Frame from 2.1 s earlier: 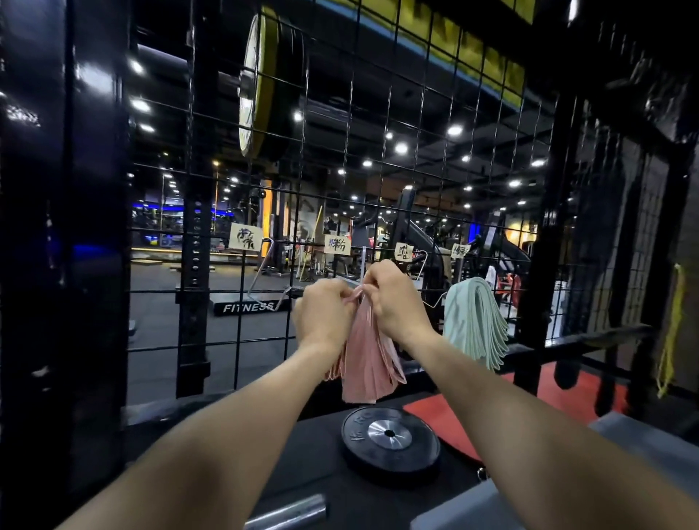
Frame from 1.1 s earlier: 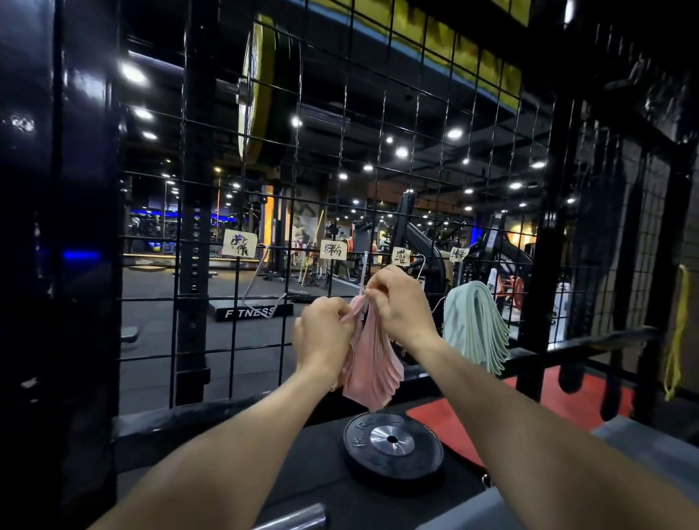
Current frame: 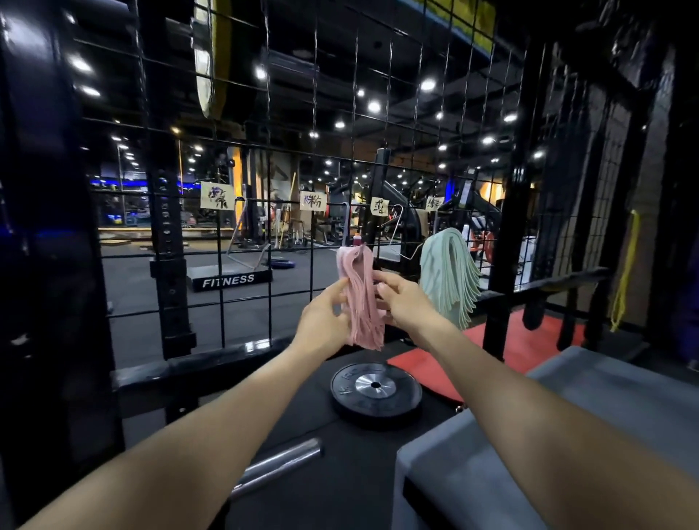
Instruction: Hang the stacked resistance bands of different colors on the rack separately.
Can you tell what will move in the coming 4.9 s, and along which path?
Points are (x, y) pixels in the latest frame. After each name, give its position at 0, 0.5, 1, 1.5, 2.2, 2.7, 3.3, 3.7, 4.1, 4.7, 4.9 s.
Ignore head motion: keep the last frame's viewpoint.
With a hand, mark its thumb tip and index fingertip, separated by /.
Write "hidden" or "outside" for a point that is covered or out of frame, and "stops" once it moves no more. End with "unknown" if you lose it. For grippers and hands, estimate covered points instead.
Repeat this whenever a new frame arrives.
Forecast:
purple resistance band bundle: hidden hidden outside outside outside outside outside outside outside (383, 372) (338, 331)
left hand: (347, 304)/(347, 272) (415, 325)/(413, 296) (673, 467)/(671, 437) outside outside outside outside outside (624, 432)/(602, 400) (356, 332)/(358, 330) (310, 306)/(314, 302)
right hand: (378, 285)/(363, 273) (455, 324)/(454, 304) outside outside outside outside outside outside (623, 400)/(609, 394) (411, 302)/(409, 304) (379, 291)/(379, 299)

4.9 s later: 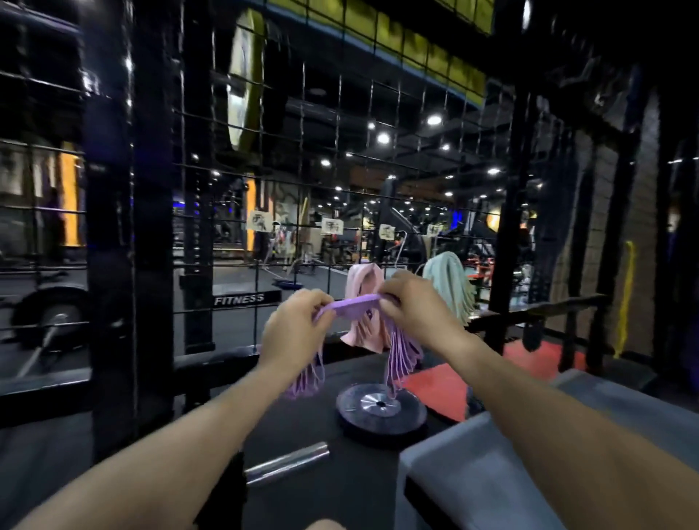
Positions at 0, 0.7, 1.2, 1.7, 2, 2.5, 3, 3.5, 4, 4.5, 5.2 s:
purple resistance band bundle: (355, 322) (294, 256) (290, 285) (271, 302) (268, 319) (281, 317) (282, 318) (271, 308) stops
left hand: (331, 309)/(334, 306) (276, 222)/(278, 222) (269, 249)/(272, 250) (259, 262)/(255, 261) (262, 280)/(259, 272) (271, 292)/(267, 282) (278, 313)/(280, 280) (299, 298)/(302, 276) (511, 389)/(513, 369) outside outside
right hand: (385, 299)/(385, 306) (322, 235)/(314, 232) (312, 264)/(305, 255) (294, 273)/(288, 268) (283, 291)/(277, 271) (289, 278)/(280, 269) (290, 295)/(278, 265) (334, 307)/(329, 286) (553, 400)/(550, 379) outside outside

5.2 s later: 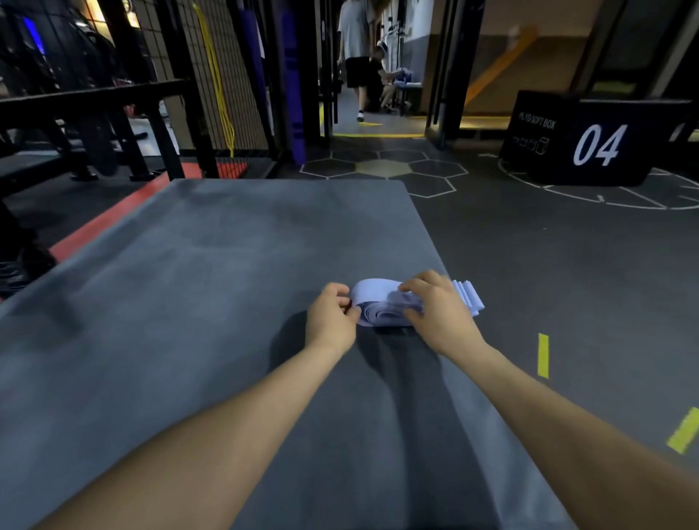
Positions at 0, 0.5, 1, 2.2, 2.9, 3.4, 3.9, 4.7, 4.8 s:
light blue resistance band bundle: (413, 303) (424, 301) (421, 300) outside hidden hidden hidden hidden hidden
left hand: (355, 306)/(346, 292) (365, 314)/(384, 292) (364, 314)/(374, 293) outside unknown
right hand: (414, 304)/(401, 286) (412, 303)/(395, 278) (398, 305)/(390, 292) outside unknown

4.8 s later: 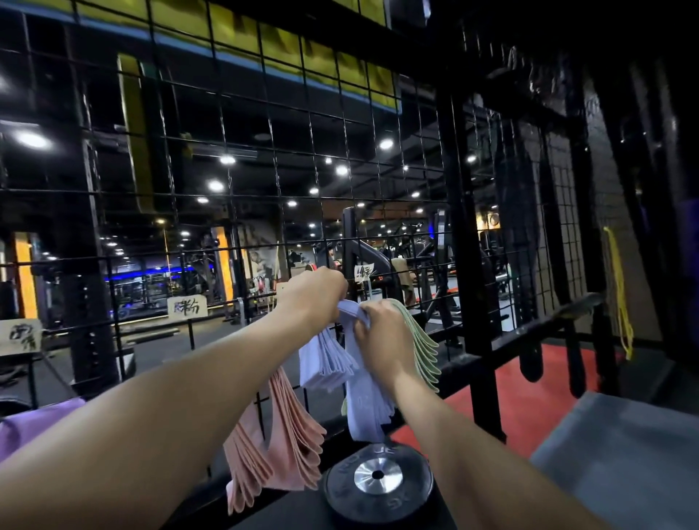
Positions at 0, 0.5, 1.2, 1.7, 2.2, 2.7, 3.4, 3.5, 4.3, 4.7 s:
light blue resistance band bundle: (349, 366) (337, 371) (327, 392) (321, 400) (321, 394) (316, 398) (320, 401) (321, 401) (329, 403) (326, 397)
left hand: (328, 310)/(334, 308) (324, 320)/(321, 310) (296, 331)/(298, 326) (309, 335)/(302, 326) (312, 332)/(308, 323) (294, 326)/(302, 325) (302, 351)/(302, 340) (300, 352)/(301, 342) (291, 345)/(299, 344) (311, 376)/(306, 368)
right hand: (364, 315)/(360, 321) (342, 314)/(342, 322) (325, 333)/(325, 328) (319, 345)/(329, 350) (328, 331)/(335, 354) (318, 336)/(322, 343) (320, 354)/(332, 317) (320, 355)/(318, 325) (335, 347)/(331, 334) (343, 372)/(329, 340)

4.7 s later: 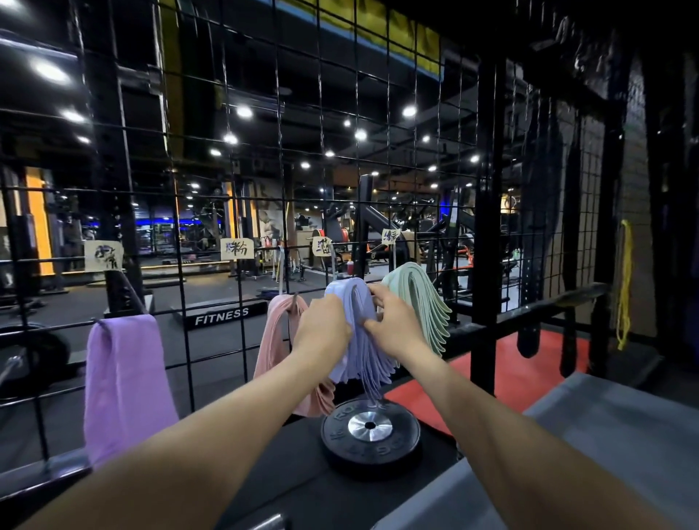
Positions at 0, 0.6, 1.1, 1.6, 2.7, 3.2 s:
pink resistance band bundle: (288, 350) (288, 350) (288, 350) (273, 367) (260, 367) (246, 355)
light blue resistance band bundle: (358, 337) (356, 335) (322, 355) stops
left hand: (339, 322)/(335, 314) (345, 333)/(346, 318) (290, 293)/(297, 286) (271, 310)/(273, 307) (255, 366)/(235, 341) (235, 387)/(239, 379)
right hand: (368, 321)/(357, 293) (374, 322)/(362, 313) (316, 295)/(313, 288) (296, 290)/(290, 293) (278, 349)/(297, 326) (296, 380)/(285, 370)

